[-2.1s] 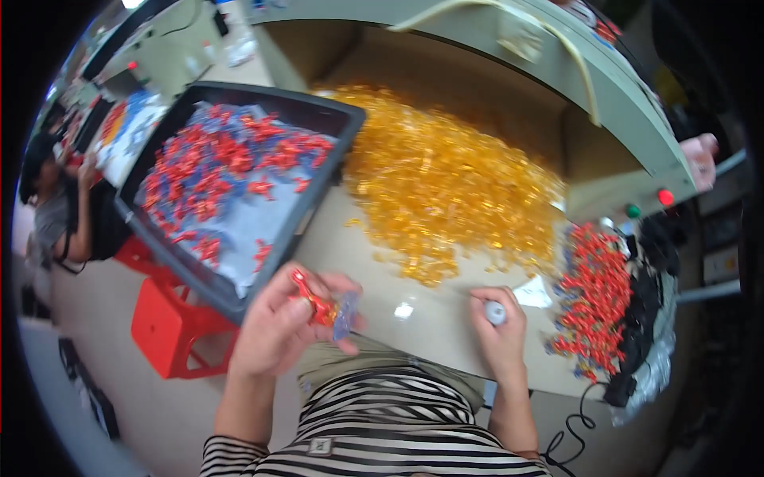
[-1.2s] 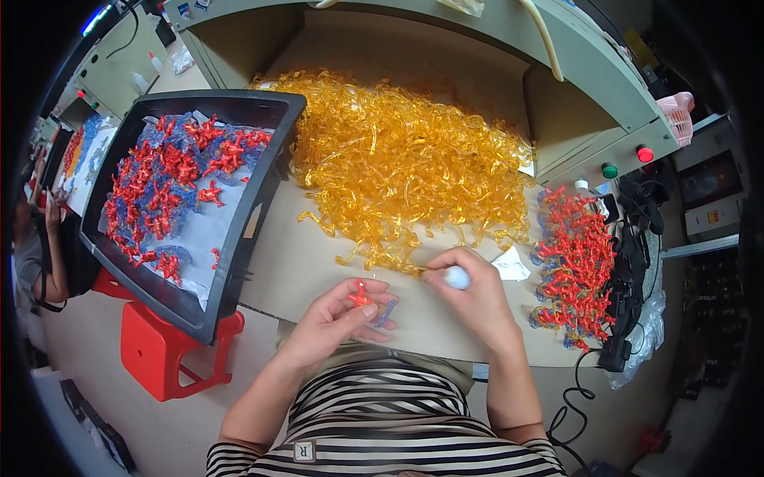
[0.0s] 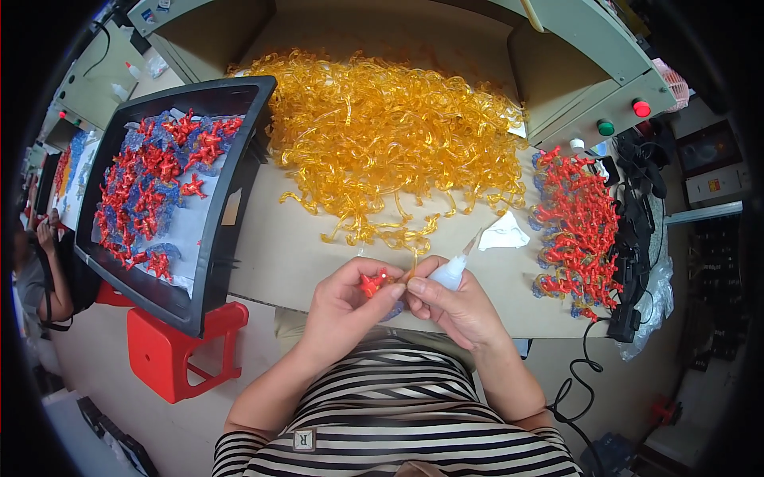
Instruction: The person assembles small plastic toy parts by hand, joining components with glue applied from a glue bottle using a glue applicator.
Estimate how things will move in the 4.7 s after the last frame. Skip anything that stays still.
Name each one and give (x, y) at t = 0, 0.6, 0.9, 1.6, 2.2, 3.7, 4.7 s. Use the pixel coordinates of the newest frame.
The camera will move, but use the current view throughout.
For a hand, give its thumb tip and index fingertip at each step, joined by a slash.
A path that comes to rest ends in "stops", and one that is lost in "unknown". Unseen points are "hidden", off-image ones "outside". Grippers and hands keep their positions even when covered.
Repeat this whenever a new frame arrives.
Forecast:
small white glue bottle with needle tip: (449, 274) (465, 299) (480, 287) (466, 299) (462, 301) (453, 300) (445, 295)
red starfish toy on blue base: (377, 290) (381, 304) (363, 276) (378, 292) (390, 288) (395, 281) (393, 266)
curly translucent yellow plastic piece: (407, 275) (422, 300) (435, 281) (406, 288) (400, 291) (388, 288) (384, 276)
left hand: (398, 294)/(398, 275) (402, 315)/(403, 308) (375, 287)/(383, 254) (388, 310)/(394, 277) (393, 308)/(399, 266) (393, 309)/(401, 287) (386, 286)/(398, 278)
right hand: (420, 283)/(414, 280) (442, 297)/(435, 282) (446, 294)/(448, 284) (429, 300)/(429, 285) (426, 299)/(426, 283) (422, 300)/(417, 284) (418, 292)/(419, 277)

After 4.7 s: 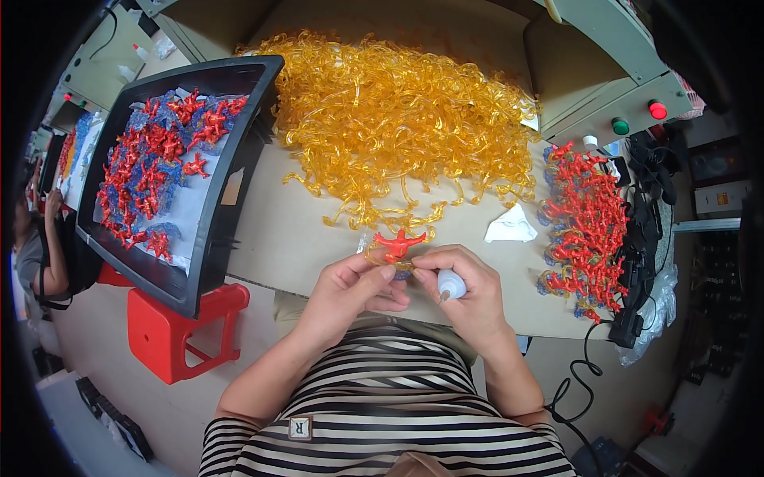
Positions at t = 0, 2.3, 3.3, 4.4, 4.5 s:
left hand: (390, 270)/(403, 263) (396, 256)/(408, 262) (394, 256)/(407, 267) (400, 272)/(413, 272) (400, 272)/(414, 272)

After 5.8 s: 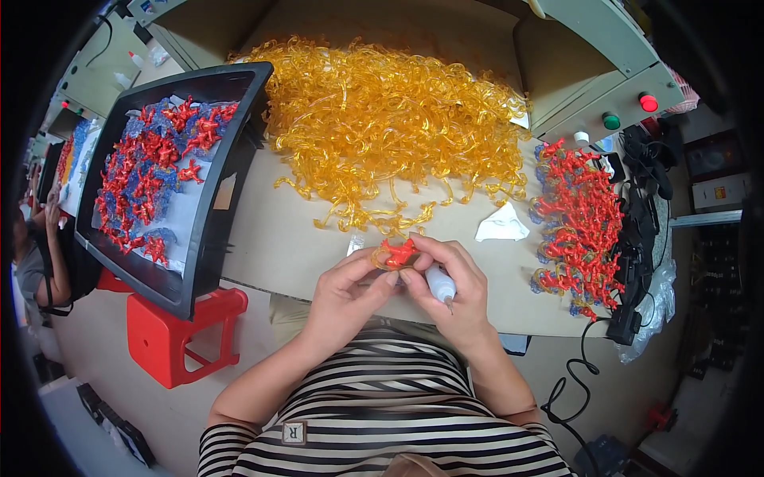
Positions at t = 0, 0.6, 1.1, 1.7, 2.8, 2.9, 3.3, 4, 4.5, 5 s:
small white glue bottle with needle tip: (441, 284) (443, 289) (445, 293) (445, 304) (490, 288) (493, 286) (490, 297) (469, 292) (467, 292) hidden
red starfish toy on blue base: (399, 255) (398, 255) (396, 273) (395, 279) (377, 261) (379, 260) stops
curly translucent yellow plastic piece: (384, 259) (384, 259) (384, 274) (397, 284) (391, 260) (392, 260) (400, 259) stops
left hand: (392, 280)/(402, 256) (393, 281)/(400, 258) (378, 280)/(396, 272) (387, 288)/(394, 281) (379, 274)/(381, 249) (381, 272)/(381, 248) (384, 268)/(378, 236) (389, 273)/(384, 239) stops

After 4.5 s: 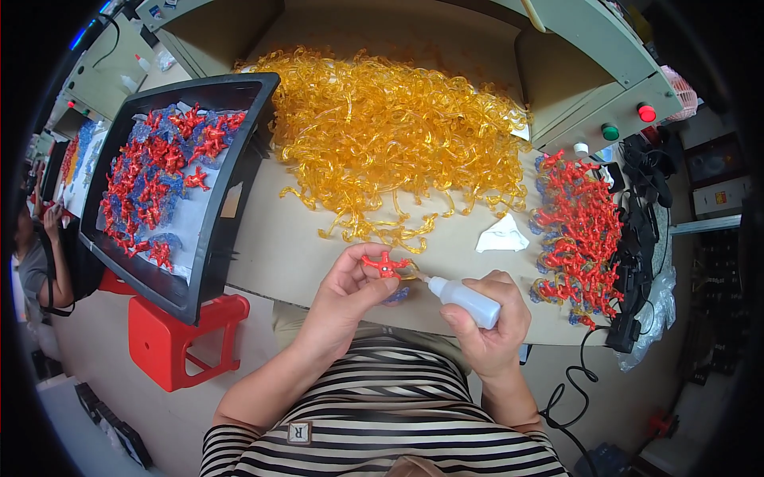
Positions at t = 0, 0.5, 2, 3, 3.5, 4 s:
small white glue bottle with needle tip: (467, 302) hidden (449, 301) (456, 290) stops

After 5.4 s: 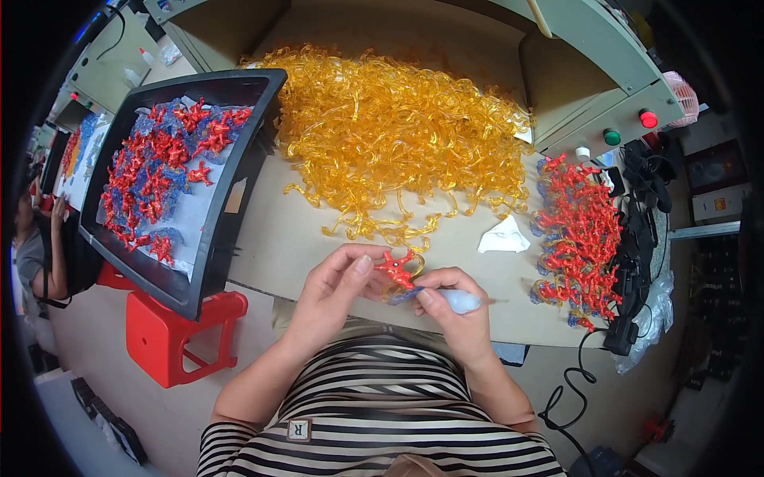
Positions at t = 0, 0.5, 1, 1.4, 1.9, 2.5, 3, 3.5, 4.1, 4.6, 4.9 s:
small white glue bottle with needle tip: (458, 301) (453, 289) (446, 293) (452, 293) (493, 289) (493, 296) (474, 303) (470, 304) (469, 303) (474, 284) (452, 292)
red starfish toy on blue base: (399, 275) (410, 279) (393, 285) (394, 289) (389, 280) (396, 280) (401, 285) (401, 285) (401, 285) (398, 292) (404, 304)
curly translucent yellow plastic piece: (412, 266) (417, 281) (397, 287) (393, 291) (381, 282) (386, 284) (390, 284) (391, 284) (390, 285) (390, 294) (399, 307)
left hand: (375, 268)/(383, 260) (399, 312)/(382, 270) (398, 307)/(399, 277) (391, 308)/(396, 283) (390, 298)/(389, 274) (397, 298)/(403, 264) (396, 299)/(411, 268) (396, 300)/(411, 269) (397, 298)/(412, 270) (400, 312)/(402, 265) (400, 325)/(409, 290)
right hand: (420, 297)/(421, 284) (445, 275)/(430, 278) (431, 281)/(420, 286) (435, 282)/(425, 282) (472, 301)/(481, 269) (486, 314)/(498, 281) (451, 321)/(480, 288) (444, 321)/(475, 289) (443, 320)/(473, 288) (453, 286)/(464, 270) (428, 303)/(423, 296)

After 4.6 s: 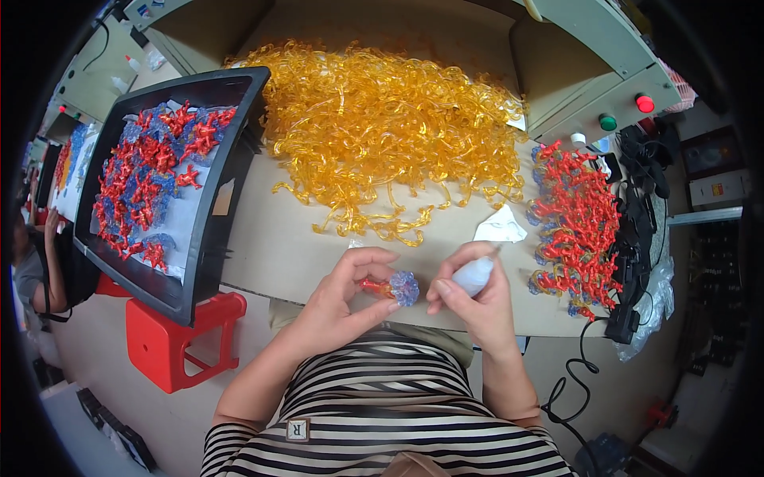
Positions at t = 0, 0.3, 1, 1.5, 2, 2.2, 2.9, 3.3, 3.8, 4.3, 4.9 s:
small white glue bottle with needle tip: (472, 277) (449, 286) (451, 282) (480, 293) (557, 335) (529, 317) (476, 269) (488, 252) (486, 261) (437, 306) (408, 331)
red starfish toy on blue base: (393, 287) (399, 300) (403, 295) (432, 290) (547, 284) stops
curly translucent yellow plastic piece: (386, 290) (395, 303) (396, 292) (424, 289) (513, 287) (543, 286) stops
red starfish toy on blue base: hidden hidden hidden hidden hidden hidden hidden hidden (240, 281) (340, 318) (330, 339)
curly translucent yellow plastic piece: hidden hidden hidden hidden hidden hidden (431, 244) (427, 243) (436, 266) (363, 289) (356, 335)
left hand: (396, 307)/(397, 259) (397, 321)/(405, 285) (393, 297)/(395, 289) (413, 292)/(418, 272) (520, 291)/(530, 279) (428, 259)/(432, 246) (167, 249)/(170, 230) (139, 219)/(143, 204) (220, 233)/(263, 216) (365, 293)/(364, 302) (354, 313)/(370, 335)
right hand: (449, 280)/(460, 263) (425, 298)/(419, 291) (423, 294)/(424, 289) (445, 306)/(445, 296) (563, 342)/(551, 315) (496, 313)/(506, 301) (461, 266)/(463, 260) (452, 250)/(454, 240) (452, 263)/(450, 253) (409, 299)/(411, 282) (395, 344)/(390, 324)

